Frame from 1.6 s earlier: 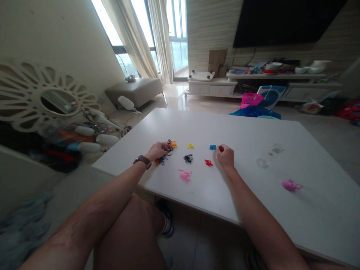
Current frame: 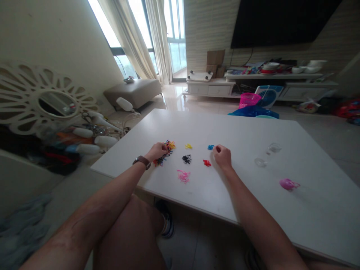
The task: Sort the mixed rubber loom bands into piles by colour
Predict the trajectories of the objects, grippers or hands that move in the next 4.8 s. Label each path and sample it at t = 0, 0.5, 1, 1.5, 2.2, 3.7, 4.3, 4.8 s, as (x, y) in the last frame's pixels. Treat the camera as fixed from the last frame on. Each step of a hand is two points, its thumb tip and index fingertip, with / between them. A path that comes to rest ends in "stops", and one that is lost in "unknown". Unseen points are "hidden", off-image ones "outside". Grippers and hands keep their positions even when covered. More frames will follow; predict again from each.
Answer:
left hand: (169, 152)/(167, 153) (168, 151)/(168, 150) (168, 151)/(170, 150) (168, 150)/(169, 151) (168, 149)/(168, 150) (169, 146)/(170, 145) (192, 153)/(193, 150) (194, 156)/(195, 152)
right hand: (214, 147)/(213, 152) (214, 147)/(213, 152) (214, 148)/(213, 152) (213, 148)/(212, 152) (213, 149)/(213, 153) (212, 149)/(211, 153) (192, 159)/(194, 159) (193, 158)/(195, 161)

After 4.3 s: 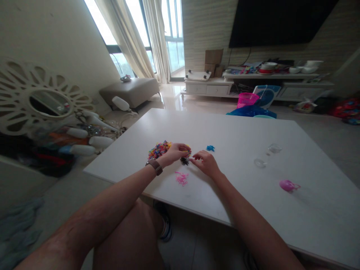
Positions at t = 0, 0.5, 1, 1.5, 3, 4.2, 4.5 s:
yellow loom band: hidden hidden (191, 158) (192, 156) (191, 154) (184, 148) hidden
left hand: (190, 154)/(191, 151) (192, 158)/(194, 153) (190, 154)/(191, 151) (191, 154)/(188, 157) (191, 155)/(190, 155) (185, 147)/(182, 149) (188, 142)/(185, 145)
right hand: (190, 160)/(193, 160) (192, 159)/(193, 162) (194, 160)/(194, 162) (195, 157)/(195, 159) (196, 156)/(196, 159) stops

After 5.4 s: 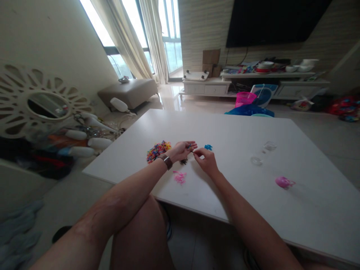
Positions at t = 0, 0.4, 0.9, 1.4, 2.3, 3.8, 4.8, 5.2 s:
blue loom band: hidden hidden hidden hidden (192, 156) (193, 152) (210, 147) hidden
left hand: (192, 147)/(195, 141) (190, 148)/(189, 148) (186, 155)/(183, 156) (181, 149)/(184, 152) (191, 156)/(191, 155) (192, 153)/(191, 154) (182, 145)/(182, 142) (173, 139)/(174, 138)
right hand: (195, 154)/(193, 155) (195, 154)/(193, 156) (193, 155)/(193, 154) (191, 157)/(191, 158) (193, 157)/(193, 159) (196, 152)/(196, 155) (214, 149)/(213, 150) (216, 150)/(216, 152)

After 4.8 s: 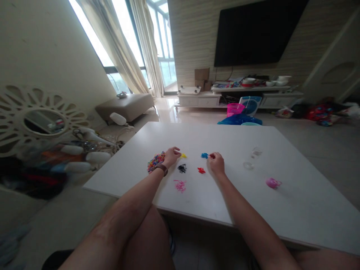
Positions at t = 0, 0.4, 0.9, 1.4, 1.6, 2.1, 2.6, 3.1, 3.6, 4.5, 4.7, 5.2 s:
small bunch of pink loom bands: hidden hidden hidden hidden hidden hidden hidden hidden hidden (200, 174) (208, 179) (211, 178)
left hand: (181, 155)/(180, 152) (172, 150)/(172, 149) (161, 159)/(159, 158) (162, 161)/(163, 159) (161, 158)/(161, 156) (159, 157)/(157, 151) (159, 157)/(158, 152) (160, 156)/(159, 152) (160, 157)/(161, 153) (200, 175)/(200, 171) (209, 181)/(209, 175) (211, 178)/(209, 175)
right hand: (210, 156)/(210, 158) (212, 158)/(212, 160) (220, 175)/(217, 176) (220, 195)/(217, 198) (223, 195)/(220, 198) (222, 195)/(220, 199) (222, 196)/(219, 199) (222, 198)/(219, 200) (221, 199)/(219, 202) (210, 181)/(210, 181) (210, 182)/(210, 182) (213, 181)/(213, 183)

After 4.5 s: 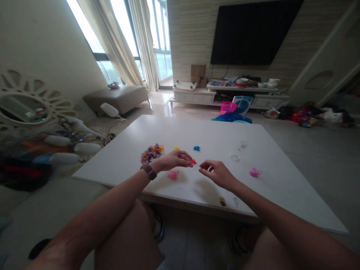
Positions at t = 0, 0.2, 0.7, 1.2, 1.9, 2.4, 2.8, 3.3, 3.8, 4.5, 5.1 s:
small bunch of pink loom bands: (191, 163) (197, 167) (200, 167) (199, 167) (198, 167) (197, 165) (194, 165) (184, 164) (174, 168) hidden hidden
left hand: (191, 164)/(191, 161) (198, 169)/(199, 165) (200, 166)/(199, 165) (199, 167)/(198, 164) (200, 167)/(198, 165) (199, 166)/(198, 164) (194, 166)/(195, 164) (187, 167)/(188, 164) (180, 164)/(178, 168) (199, 174)/(196, 176) (181, 170)/(179, 170)

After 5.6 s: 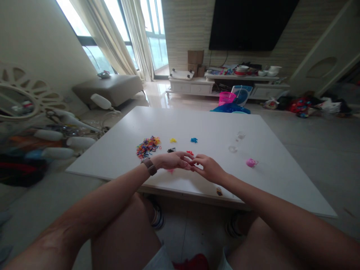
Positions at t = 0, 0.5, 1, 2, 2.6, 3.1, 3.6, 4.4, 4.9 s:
red loom band: (192, 164) (193, 163) (193, 153) hidden hidden hidden hidden hidden hidden
small bunch of mixed loom bands: hidden hidden hidden hidden (152, 142) (183, 148) (189, 150) stops
left hand: (191, 169)/(196, 162) (191, 168)/(192, 166) (172, 143)/(173, 142) (152, 150)/(151, 150) (156, 141)/(153, 142) (183, 150)/(182, 149) (191, 150)/(190, 150) (186, 154)/(190, 152) (188, 155)/(191, 154)
right hand: (193, 168)/(190, 167) (195, 164)/(195, 166) (195, 153)/(195, 155) (197, 155)/(197, 155) (198, 157)/(198, 158) (189, 158)/(190, 156) (191, 155)/(190, 156) (196, 149)/(197, 152) (195, 152)/(196, 154)

